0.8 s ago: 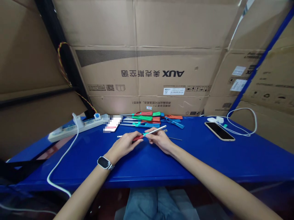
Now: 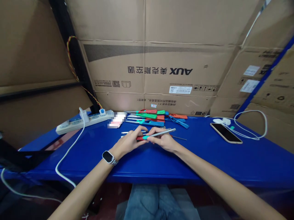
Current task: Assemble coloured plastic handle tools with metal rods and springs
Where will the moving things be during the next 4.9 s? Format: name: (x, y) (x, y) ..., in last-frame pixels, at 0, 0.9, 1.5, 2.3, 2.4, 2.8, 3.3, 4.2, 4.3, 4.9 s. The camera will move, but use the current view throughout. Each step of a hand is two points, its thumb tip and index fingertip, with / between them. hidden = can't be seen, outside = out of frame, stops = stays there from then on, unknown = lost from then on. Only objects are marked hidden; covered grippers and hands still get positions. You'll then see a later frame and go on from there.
red long-neck lighter: (145, 137) (152, 133) (148, 142) (149, 144) (149, 144) (149, 144) (149, 144) (146, 142) (143, 140) (142, 141)
small screwdriver with clear and red handle: (175, 137) (175, 137) (175, 137) (171, 137) (171, 137) (154, 128) (156, 124) (166, 123) (164, 123) (163, 124)
left hand: (147, 141)/(147, 132) (152, 114)/(152, 120) (149, 133)/(142, 139) (155, 133)/(151, 137) (154, 131)/(152, 135) (155, 126)/(153, 130) (142, 119)/(140, 127) (152, 145)/(149, 141) (150, 142)/(147, 138) (153, 135)/(150, 137)
right hand: (147, 138)/(148, 138) (151, 136)/(151, 136) (153, 144)/(156, 143) (164, 134)/(165, 134) (162, 131)/(162, 132) (150, 116)/(153, 118) (149, 123)/(151, 125) (165, 116)/(167, 119) stops

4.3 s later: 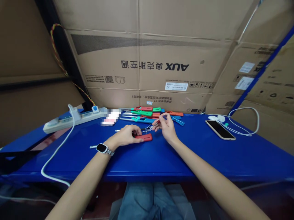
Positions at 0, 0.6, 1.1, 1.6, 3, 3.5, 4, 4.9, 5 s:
small screwdriver with clear and red handle: (158, 121) (157, 121) (157, 121) (160, 121) (154, 121) (153, 121) (151, 118) hidden hidden
left hand: (144, 141)/(141, 137) (147, 133)/(145, 135) (145, 131)/(145, 134) (151, 139)/(149, 133) (149, 141)/(147, 137) (150, 141)/(148, 137) (155, 111)/(152, 114) (156, 115)/(153, 118) (154, 115)/(154, 118)
right hand: (159, 114)/(161, 118) (159, 115)/(161, 118) (159, 116)/(159, 118) (160, 114)/(161, 117) (149, 119)/(151, 122) (146, 120)/(149, 123) (146, 119)/(144, 117) (146, 122)/(149, 119) (148, 121)/(147, 121)

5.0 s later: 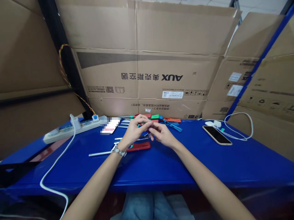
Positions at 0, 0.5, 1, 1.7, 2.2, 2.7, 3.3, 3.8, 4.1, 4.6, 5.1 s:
left hand: (152, 122)/(152, 125) (153, 122)/(153, 124) (153, 123)/(152, 126) (153, 123)/(155, 123) (152, 123)/(155, 123) (153, 124)/(154, 124) (152, 123)/(154, 124) (148, 146)/(149, 142) (149, 146)/(149, 145) stops
right hand: (147, 129)/(146, 129) (147, 129)/(146, 126) (146, 130)/(146, 127) (148, 128)/(148, 128) (147, 129)/(146, 130) (148, 128)/(146, 127) (148, 129)/(146, 128) (148, 128)/(143, 122) (145, 125)/(149, 125) (150, 123)/(149, 125) (149, 122)/(146, 125)

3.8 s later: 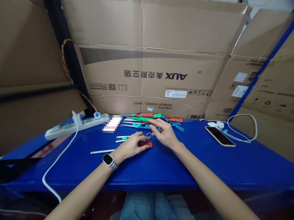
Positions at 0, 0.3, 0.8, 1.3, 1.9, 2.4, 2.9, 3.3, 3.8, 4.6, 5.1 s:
red long-neck lighter: (137, 146) (136, 147) (137, 147) (137, 146) (137, 146) (133, 147) (143, 132) (144, 112) stops
small screwdriver with clear and red handle: (152, 129) (151, 130) (154, 130) (152, 128) (154, 127) (155, 139) (158, 141) (160, 143) stops
left hand: (150, 145)/(151, 141) (152, 146)/(151, 144) (152, 146)/(152, 146) (151, 146)/(151, 146) (150, 146)/(151, 145) (141, 151)/(141, 143) (147, 135)/(151, 130) (139, 119)/(143, 112) (138, 117)/(141, 114) (136, 124)/(135, 125) (140, 127)/(140, 126)
right hand: (151, 127)/(146, 121) (149, 124)/(152, 124) (153, 121)/(152, 124) (152, 121)/(149, 123) (150, 124)/(153, 125) (153, 142)/(153, 141) (148, 137)/(143, 129) (155, 114)/(153, 111) (154, 113)/(153, 111) (149, 125)/(150, 124) (150, 123)/(151, 122)

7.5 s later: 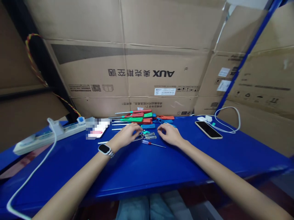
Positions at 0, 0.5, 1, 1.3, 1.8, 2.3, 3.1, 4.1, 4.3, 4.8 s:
blue plastic handle shell: (169, 123) (163, 121) (168, 122) (170, 122) (174, 122) (141, 152) (134, 155) (136, 145) (136, 148) (137, 148)
left hand: (141, 131)/(143, 133) (156, 124)/(157, 120) (158, 123)/(160, 121) (161, 124)/(162, 124) (164, 124)/(165, 123) (134, 159)/(137, 157) (125, 132)/(124, 129) (132, 147)/(131, 140) (134, 155)/(130, 149) (134, 153)/(130, 148)
right hand: (159, 131)/(158, 132) (163, 125)/(163, 120) (171, 127)/(167, 120) (172, 128)/(168, 120) (173, 127)/(171, 118) (140, 143)/(136, 134) (136, 161)/(141, 153) (139, 128)/(138, 124) (141, 134)/(141, 132) (156, 148)/(155, 147)

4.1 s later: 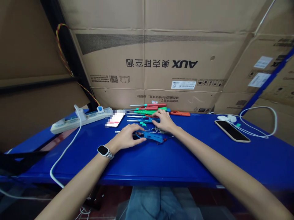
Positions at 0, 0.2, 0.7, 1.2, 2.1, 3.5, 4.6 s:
metal rod with green collar and wired igniter: (133, 131) (133, 131) (133, 131) (133, 131) (144, 131) (146, 136) (146, 140)
left hand: (146, 139)/(145, 132) (148, 147)/(143, 140) (148, 145)/(144, 140) (147, 137)/(146, 137) (142, 128)/(145, 127) (151, 146)/(147, 147) (149, 141)/(149, 140)
right hand: (152, 121)/(151, 117) (155, 127)/(154, 125) (170, 142)/(169, 141) (171, 136)/(168, 136) (160, 132)/(159, 127) (156, 135)/(158, 137) (154, 138)/(155, 139)

